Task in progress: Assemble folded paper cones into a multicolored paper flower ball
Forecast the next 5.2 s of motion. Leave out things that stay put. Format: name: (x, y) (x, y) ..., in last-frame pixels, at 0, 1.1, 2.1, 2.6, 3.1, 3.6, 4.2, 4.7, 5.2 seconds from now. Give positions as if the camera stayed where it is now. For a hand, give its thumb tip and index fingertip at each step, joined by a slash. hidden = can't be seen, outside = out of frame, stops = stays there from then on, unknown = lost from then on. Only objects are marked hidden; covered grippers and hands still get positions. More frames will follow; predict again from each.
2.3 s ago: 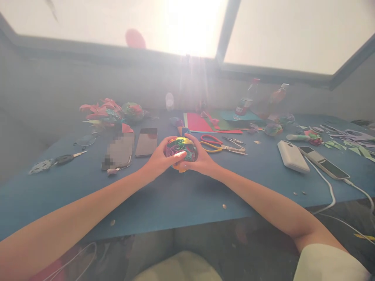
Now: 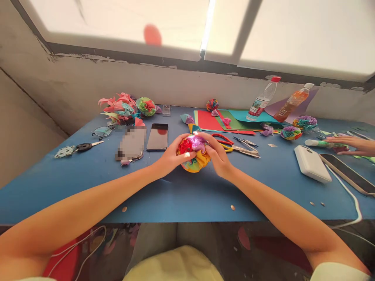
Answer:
large multicolored paper cone cluster: (191, 153) (190, 152) (193, 154) (193, 157) (193, 151) (192, 149) (192, 149) (190, 141) (185, 143)
small multicolored paper cone cluster: hidden hidden hidden hidden hidden hidden hidden (201, 145) (206, 153)
left hand: (197, 152)/(194, 137) (184, 151)/(186, 135) (200, 164)/(193, 142) (192, 142)/(196, 146) (192, 146)/(197, 143) (185, 138)/(192, 143) (188, 141)/(195, 142) (183, 134)/(192, 133) (193, 145)/(186, 132)
right hand: (207, 145)/(196, 136) (189, 173)/(195, 132) (206, 165)/(202, 130) (203, 152)/(193, 140) (193, 167)/(195, 136) (195, 159)/(195, 135) (192, 163)/(195, 136) (220, 128)/(210, 123) (245, 137)/(248, 141)

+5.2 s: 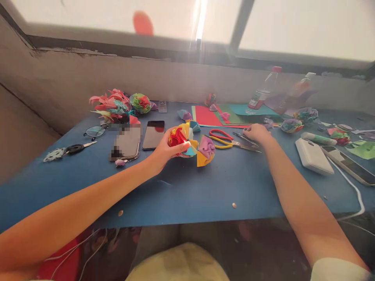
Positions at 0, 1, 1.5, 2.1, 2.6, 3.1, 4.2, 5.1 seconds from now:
large multicolored paper cone cluster: (182, 140) (180, 162) (184, 164) (185, 162) (187, 166) (189, 167) (203, 170) (203, 170)
small multicolored paper cone cluster: (205, 151) (225, 164) stops
thin roll of double-sided tape: (248, 130) (194, 142) (193, 137) (192, 143) (198, 142) (198, 144) (198, 134) (193, 142)
left hand: (191, 143)/(183, 129) (183, 133)/(185, 135) (185, 133)/(185, 134) (184, 137)/(188, 131) (184, 140)/(191, 135) (184, 142)/(191, 138) (189, 140)/(190, 144) (186, 141)/(180, 131)
right hand: (245, 131)/(248, 135) (205, 146)/(202, 156) (207, 142)/(199, 150) (201, 145)/(201, 157) (210, 145)/(205, 151) (211, 146)/(206, 150) (204, 136)/(202, 143) (197, 160)/(199, 160)

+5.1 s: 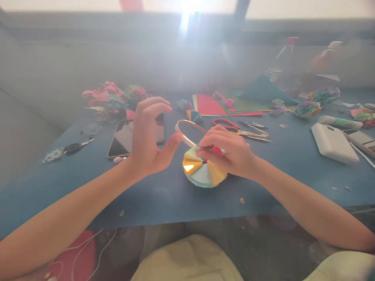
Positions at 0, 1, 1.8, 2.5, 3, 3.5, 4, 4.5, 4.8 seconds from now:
thin roll of double-sided tape: (192, 135) (198, 147) (199, 138) (210, 130) (205, 141) (194, 133) (213, 129) (253, 94) (251, 97)
left hand: (182, 134)/(175, 123) (194, 144)/(188, 155) (191, 144)/(191, 146) (182, 135)/(184, 144) (192, 156)/(199, 152) (183, 132)/(189, 137) (198, 131)/(214, 130) (253, 99)/(247, 99) (250, 92)/(241, 102)
right hand: (198, 155)/(201, 155) (202, 154)/(197, 157) (204, 153)/(196, 158) (207, 144)/(200, 141) (202, 150)/(200, 148) (210, 140)/(195, 132) (215, 133)/(202, 126) (248, 97)/(235, 95) (245, 100)/(233, 95)

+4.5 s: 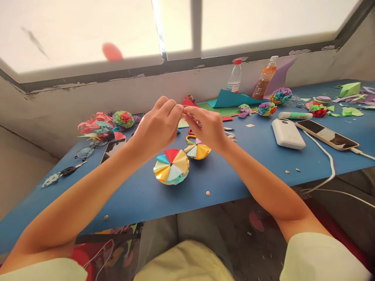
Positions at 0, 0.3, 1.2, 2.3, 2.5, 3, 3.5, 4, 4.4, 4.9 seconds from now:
large multicolored paper cone cluster: (171, 166) (171, 166) (171, 166) (165, 172) (167, 172) (170, 172) (167, 177) (170, 175) (177, 175) (175, 177)
thin roll of double-sided tape: (185, 113) (186, 115) (188, 117) (190, 129) (200, 114) (196, 123) (193, 131) stops
short strip of white tape: hidden hidden (130, 85) hidden hidden (164, 146) (159, 150) (159, 149) (163, 141) (163, 141)
left hand: (182, 117)/(183, 117) (180, 113)/(181, 119) (142, 84)/(139, 95) (162, 149)/(165, 162) (164, 151)/(166, 162) (162, 149)/(164, 152) (158, 149)/(157, 153) (161, 147)/(159, 158) (172, 161)/(174, 164) (170, 157)/(167, 162)
right hand: (185, 115)/(181, 113) (184, 117)/(180, 114) (180, 127)/(175, 128) (203, 103)/(188, 130) (200, 107)/(197, 123) (166, 143)/(170, 141) (162, 153)/(161, 153) (161, 150)/(161, 153) (168, 142)/(168, 145) (170, 144)/(167, 146)

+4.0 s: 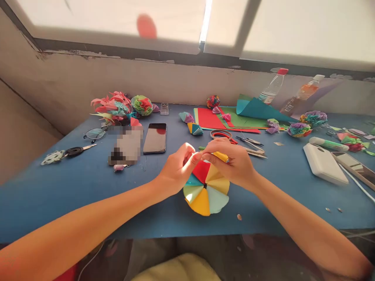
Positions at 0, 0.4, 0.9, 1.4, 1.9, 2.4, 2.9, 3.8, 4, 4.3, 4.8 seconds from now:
large multicolored paper cone cluster: (206, 187) (205, 185) (205, 188) (206, 197) (199, 175) (195, 174) (195, 172) (199, 171) stops
short strip of white tape: (199, 152) (201, 143) (202, 143) (212, 138) (203, 146) (200, 146) (190, 166) stops
left hand: (204, 152)/(191, 162) (207, 169)/(203, 172) (205, 163)/(196, 167) (207, 175)/(201, 171) (191, 158)/(194, 156) (191, 156)/(177, 160) (191, 153)/(189, 152) (189, 162)/(189, 165) stops
right hand: (204, 156)/(203, 159) (209, 146)/(207, 150) (209, 149)/(205, 150) (218, 144)/(216, 142) (208, 156)/(204, 152) (207, 156)/(203, 152) (202, 175)/(196, 170) (197, 173)/(195, 174) (198, 171)/(195, 172) (193, 178)/(195, 173) (194, 173)/(195, 170)

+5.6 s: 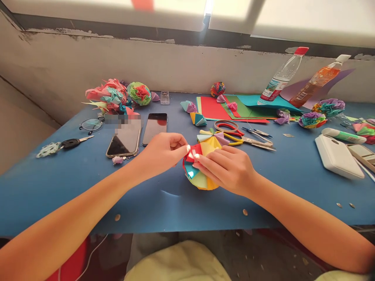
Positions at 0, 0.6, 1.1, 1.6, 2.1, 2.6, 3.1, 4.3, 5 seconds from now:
short strip of white tape: (194, 154) (194, 158) (197, 154) (198, 155) (200, 154) (201, 158) stops
left hand: (191, 149)/(186, 155) (191, 157)/(187, 167) (198, 154)/(202, 158) (199, 155)/(206, 155) (199, 155)/(205, 157) (198, 158)/(204, 161) (196, 160)/(200, 166) (199, 159)/(203, 165) (199, 160)/(202, 168)
right hand: (198, 165)/(200, 161) (197, 167)/(199, 164) (204, 159)/(201, 153) (207, 159)/(203, 154) (208, 159)/(203, 153) (209, 159)/(205, 158) (215, 155)/(213, 153) (209, 158)/(209, 159) (207, 160)/(208, 159)

